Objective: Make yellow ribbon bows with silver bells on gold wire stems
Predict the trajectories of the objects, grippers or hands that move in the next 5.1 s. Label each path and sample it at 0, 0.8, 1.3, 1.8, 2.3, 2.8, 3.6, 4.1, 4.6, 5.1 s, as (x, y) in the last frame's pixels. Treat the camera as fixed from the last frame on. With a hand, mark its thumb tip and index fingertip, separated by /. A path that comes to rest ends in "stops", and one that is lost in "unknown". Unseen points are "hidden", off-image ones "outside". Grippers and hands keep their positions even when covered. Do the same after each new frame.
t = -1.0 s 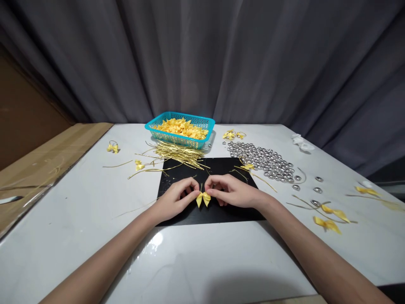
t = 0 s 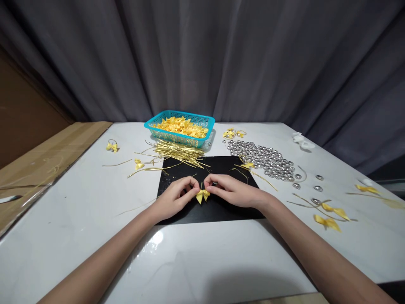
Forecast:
thin gold wire stem: (194, 176) (194, 176) (194, 176) (186, 178) (185, 178) (186, 176) (201, 188) (183, 203) (191, 171) (179, 194)
left hand: (200, 189)/(198, 194) (199, 185)/(195, 182) (180, 192)/(180, 189) (174, 185)/(173, 189) (173, 183)/(171, 185) (178, 177)/(177, 181) (194, 186)/(193, 190) (179, 167)/(183, 159) (173, 170)/(176, 161) (172, 169)/(169, 163)
right hand: (206, 188)/(209, 193) (202, 188)/(204, 186) (205, 185)/(208, 183) (204, 194)/(201, 198) (215, 166)/(215, 173) (217, 164)/(216, 170) (208, 174)/(203, 173) (184, 194)/(181, 187) (203, 173)/(204, 179) (182, 198)/(182, 191)

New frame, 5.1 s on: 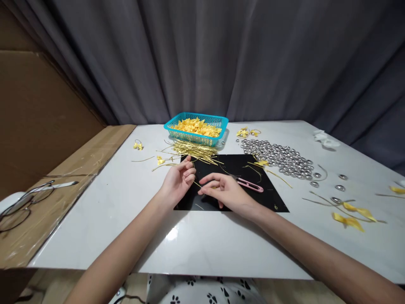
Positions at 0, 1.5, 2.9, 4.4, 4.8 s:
yellow ribbon bow: hidden (218, 178) (229, 194) (215, 177) (215, 178)
thin gold wire stem: (197, 184) (261, 196) (235, 195) hidden hidden
left hand: (191, 163)/(189, 158) (218, 176)/(217, 180) (235, 201)/(231, 194) (212, 175)/(210, 183) (213, 177)/(210, 184)
right hand: (201, 188)/(200, 182) (246, 149)/(249, 152) (226, 167)/(228, 171) (230, 181)/(219, 184) (228, 180)/(218, 181)

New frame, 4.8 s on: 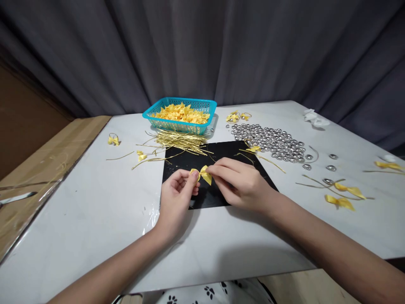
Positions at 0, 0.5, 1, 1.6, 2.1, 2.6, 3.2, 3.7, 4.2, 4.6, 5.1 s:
left hand: (200, 172)/(197, 181) (199, 171)/(197, 181) (198, 171)/(196, 179) (198, 171)/(196, 179) (199, 171)/(196, 178) (197, 184)/(199, 180) (195, 186)/(209, 180) (195, 190)/(210, 185) (199, 190)/(208, 193) (197, 191)/(205, 194) (198, 182)/(203, 182)
right hand: (217, 175)/(205, 177) (216, 176)/(206, 179) (217, 178)/(208, 180) (216, 176)/(207, 180) (211, 181)/(206, 182) (210, 179)/(202, 180) (210, 180)/(204, 185) (215, 181)/(206, 186) (208, 184)/(204, 187) (205, 187)/(202, 188) (212, 180)/(205, 176)

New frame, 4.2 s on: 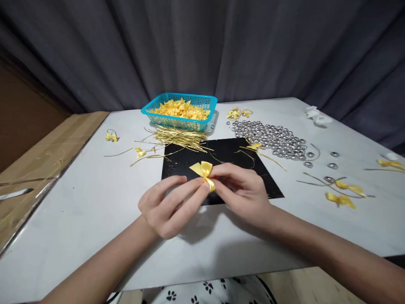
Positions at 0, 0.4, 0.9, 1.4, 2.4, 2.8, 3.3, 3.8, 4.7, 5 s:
yellow ribbon bow: (204, 174) (201, 177) (203, 169) (203, 173) (205, 175) (205, 176) (205, 176) (202, 174) (209, 186) (209, 187)
left hand: (199, 187)/(208, 191) (197, 188)/(205, 191) (198, 179)/(203, 179) (200, 178)/(202, 196) (202, 177)/(203, 200) (203, 178)/(204, 200) (202, 178)/(203, 201) (197, 177)/(200, 200) (199, 196)/(206, 196) (199, 196)/(207, 195)
right hand: (208, 181)/(204, 184) (205, 184)/(202, 185) (212, 177)/(205, 173) (211, 181)/(201, 177) (217, 178)/(210, 183) (217, 178)/(208, 181) (216, 180)/(207, 182) (216, 183)/(208, 182) (216, 193)/(207, 198) (217, 194)/(207, 199)

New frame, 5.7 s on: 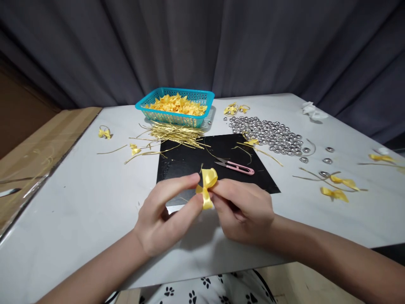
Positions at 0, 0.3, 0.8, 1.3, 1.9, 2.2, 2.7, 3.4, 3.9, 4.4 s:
yellow ribbon bow: (207, 186) (209, 187) (203, 182) (203, 181) (200, 168) (205, 171) (196, 166) (200, 169) stops
thin gold wire stem: hidden hidden (215, 213) (216, 216) (225, 195) (220, 191) (211, 190) stops
left hand: (193, 193)/(207, 196) (200, 194)/(215, 191) (194, 194)/(204, 195) (190, 194)/(204, 191) (195, 166)/(190, 165) (201, 173)/(197, 169) (195, 163)/(194, 167) (200, 166)/(198, 169) stops
right hand: (216, 191)/(203, 197) (217, 192)/(203, 199) (206, 184)/(197, 193) (210, 183)/(198, 190) (219, 164)/(207, 159) (218, 161)/(206, 157) (211, 170)/(202, 170) (214, 170)/(204, 174) (214, 170)/(205, 175) (210, 174)/(206, 176)

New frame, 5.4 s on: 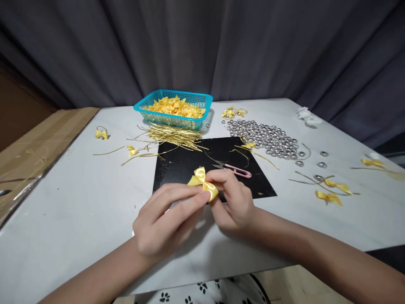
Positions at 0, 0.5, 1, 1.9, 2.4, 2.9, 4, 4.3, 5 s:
yellow ribbon bow: (202, 182) (204, 181) (197, 172) (198, 179) stops
left hand: (197, 199)/(218, 198) (195, 195)/(203, 188) (194, 174)/(194, 178) (201, 180)/(206, 195) (201, 181)/(206, 197) (200, 181)/(204, 198) stops
right hand: (208, 188)/(202, 183) (211, 184)/(206, 185) (204, 183)/(199, 179) (211, 178)/(207, 184) (211, 178)/(204, 184) (211, 179)/(203, 185) (211, 179)/(202, 184) (211, 178)/(203, 185) (209, 181)/(202, 188)

